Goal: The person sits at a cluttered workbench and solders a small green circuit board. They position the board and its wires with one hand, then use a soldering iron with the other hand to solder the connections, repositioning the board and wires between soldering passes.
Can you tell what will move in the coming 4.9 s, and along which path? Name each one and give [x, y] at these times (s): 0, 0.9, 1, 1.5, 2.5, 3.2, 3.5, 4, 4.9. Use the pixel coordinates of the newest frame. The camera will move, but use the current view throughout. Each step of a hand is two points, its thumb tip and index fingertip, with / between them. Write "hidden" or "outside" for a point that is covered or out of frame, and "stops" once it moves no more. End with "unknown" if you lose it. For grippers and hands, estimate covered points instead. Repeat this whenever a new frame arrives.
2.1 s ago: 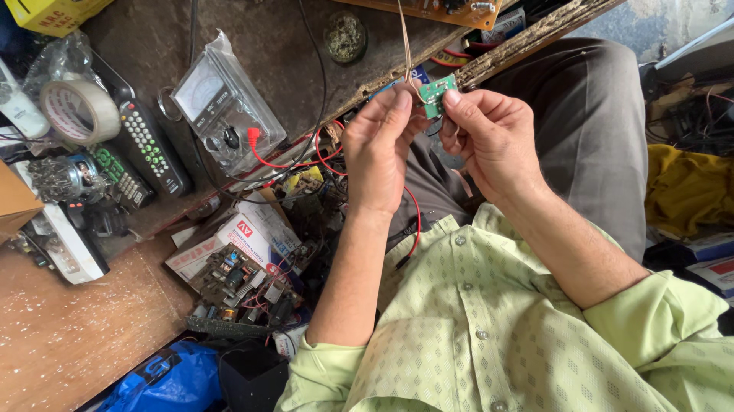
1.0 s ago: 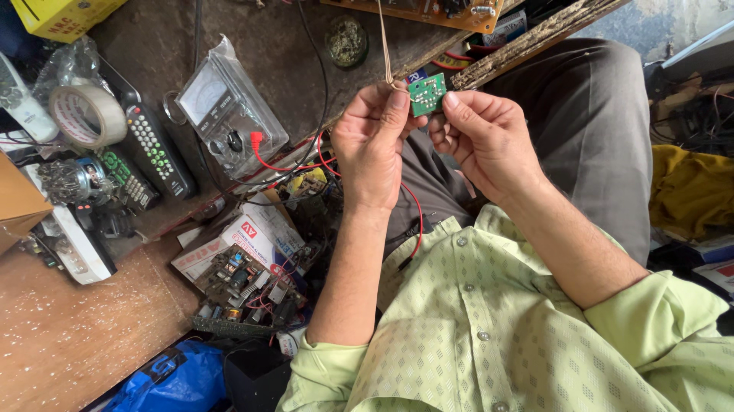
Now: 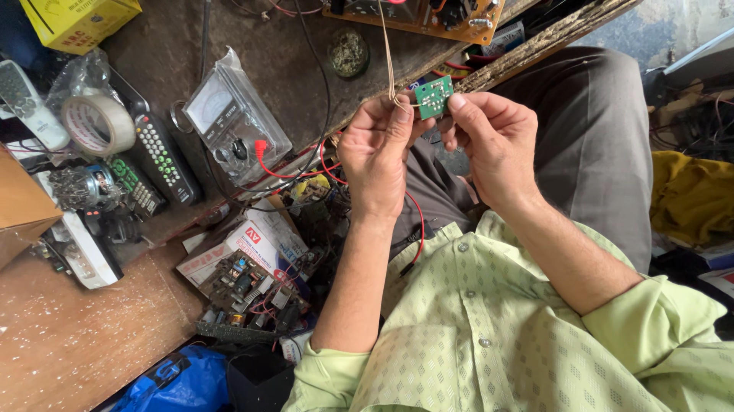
small green circuit board: [434, 97] [435, 97] [436, 96] [427, 86] [424, 92] [424, 88] [416, 84] [415, 87] [421, 82]
thin beige ribbon wire: [389, 59] [391, 60] [391, 59] [386, 54] [385, 59] [385, 60] [377, 56] [374, 61] [383, 56]
left hand: [403, 107]/[406, 99] [409, 103]/[406, 90] [408, 102]/[406, 89] [405, 91]/[403, 80] [401, 100]/[399, 88] [401, 99]/[398, 86] [393, 93]/[391, 83] [392, 98]/[386, 87] [400, 91]/[394, 80]
right hand: [459, 101]/[446, 108] [458, 100]/[452, 113] [458, 100]/[453, 112] [447, 91]/[442, 103] [446, 96]/[437, 105] [494, 95]/[470, 104] [505, 80]/[497, 86] [455, 59]/[442, 54] [630, 200]/[629, 144]

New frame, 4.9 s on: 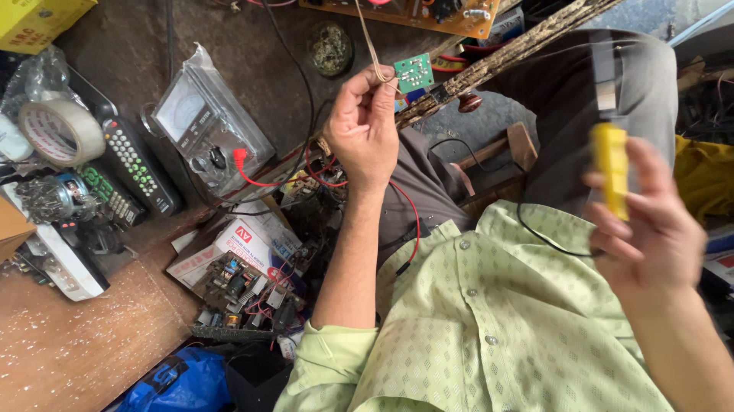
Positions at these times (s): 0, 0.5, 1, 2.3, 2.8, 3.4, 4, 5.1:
yellow-handled soldering iron: [609, 137] [695, 120] [529, 167] [509, 164] [515, 155] [512, 155] [516, 153] [503, 163]
right hand: [633, 196]/[632, 135] [714, 211]/[688, 176] [553, 188]/[559, 164] [527, 183]/[526, 162] [534, 174]/[533, 155] [534, 177]/[534, 156] [540, 173]/[540, 153] [521, 184]/[525, 160]

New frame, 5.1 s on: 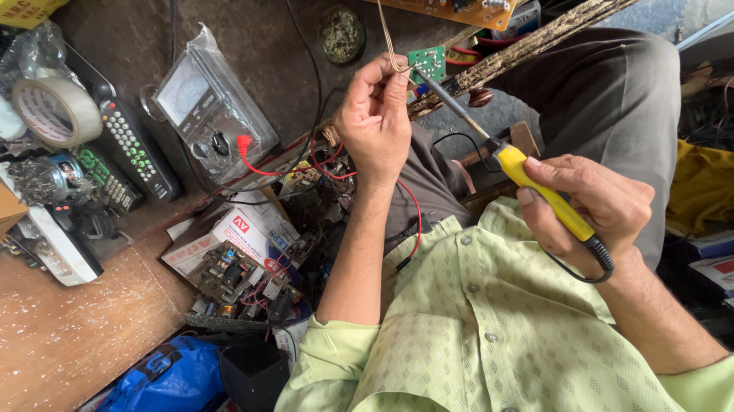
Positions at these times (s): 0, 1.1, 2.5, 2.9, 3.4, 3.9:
small green circuit board: [427, 64] [424, 61] [431, 68] [437, 68] [485, 84] [487, 92]
thin beige ribbon wire: [387, 34] [383, 29] [389, 28] [396, 28] [438, 24] [442, 37]
yellow-handled soldering iron: [512, 161] outside hidden hidden hidden hidden
left hand: [403, 74]/[397, 62] [399, 68]/[394, 57] [406, 73]/[402, 63] [412, 70]/[410, 60] [453, 74]/[457, 67] [455, 86]/[458, 78]
right hand: [529, 183]/[534, 160] outside/[700, 172] [424, 55]/[415, 45] [480, 106]/[482, 92] [504, 136]/[528, 73] [489, 124]/[507, 61]

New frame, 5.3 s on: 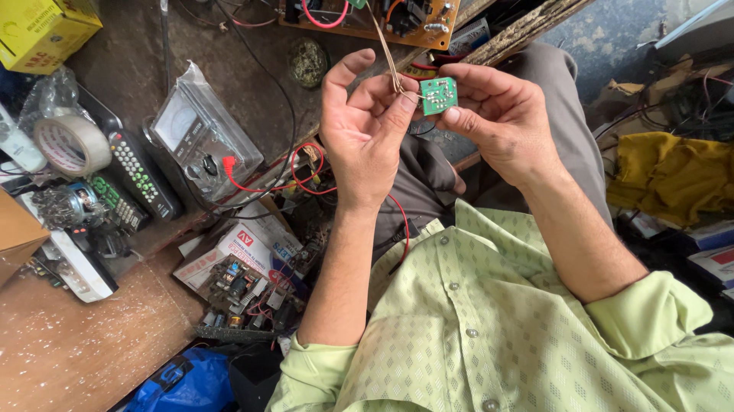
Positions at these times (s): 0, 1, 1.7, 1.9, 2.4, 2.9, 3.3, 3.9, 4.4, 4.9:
small green circuit board: [439, 95] [430, 103] [428, 105] stops
thin beige ribbon wire: [388, 55] [380, 60] [378, 63] stops
left hand: [409, 97]/[374, 59] [406, 108]/[371, 68] [404, 111]/[369, 73] [403, 110]/[368, 72] [402, 112]/[368, 77] stops
right hand: [449, 114]/[445, 71] [440, 119]/[434, 77] [438, 123]/[435, 81] [438, 123]/[435, 81] [437, 123]/[435, 79] stops

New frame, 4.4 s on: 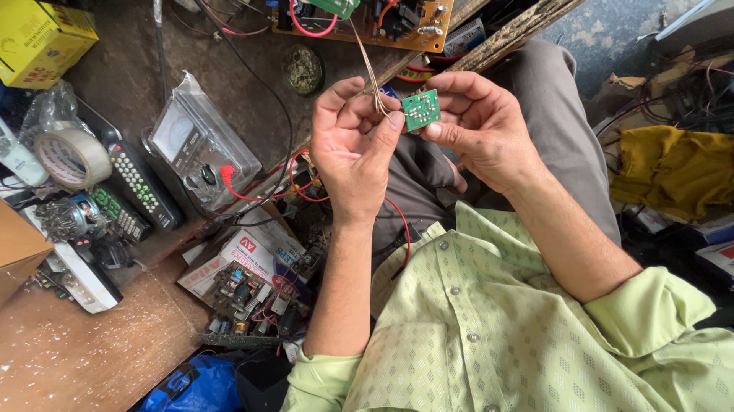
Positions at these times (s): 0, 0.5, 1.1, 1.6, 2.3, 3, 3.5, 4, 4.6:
small green circuit board: [421, 110] [421, 110] [420, 110] [426, 98] [428, 82] [420, 83] [403, 87] [394, 89] [395, 91]
thin beige ribbon wire: [369, 69] [370, 69] [369, 69] [372, 67] [376, 50] [359, 57] [352, 58] [349, 56] [350, 51]
left hand: [398, 117]/[362, 80] [398, 117]/[363, 82] [399, 118]/[363, 85] [404, 114]/[373, 88] [404, 103]/[397, 73] [395, 88]/[391, 85] [387, 89]/[380, 87] stops
right hand: [434, 129]/[432, 82] [432, 128]/[431, 83] [431, 129]/[433, 83] [444, 106]/[449, 83] [448, 85]/[445, 61] [437, 88]/[438, 63] [421, 95]/[422, 85] [407, 98]/[411, 91] [475, 104]/[483, 95]

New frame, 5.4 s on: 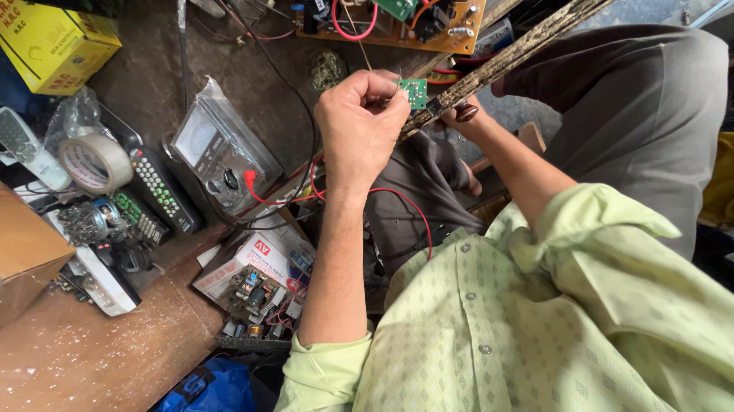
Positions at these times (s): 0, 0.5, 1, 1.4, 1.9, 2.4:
yellow-handled soldering iron: hidden [703, 98] [588, 171] [506, 174] [500, 170] [496, 170]
right hand: [414, 93]/[414, 94] [683, 144]/[698, 103] [618, 208]/[632, 179] [529, 201]/[530, 183] [518, 195]/[522, 175] [516, 196]/[513, 179]

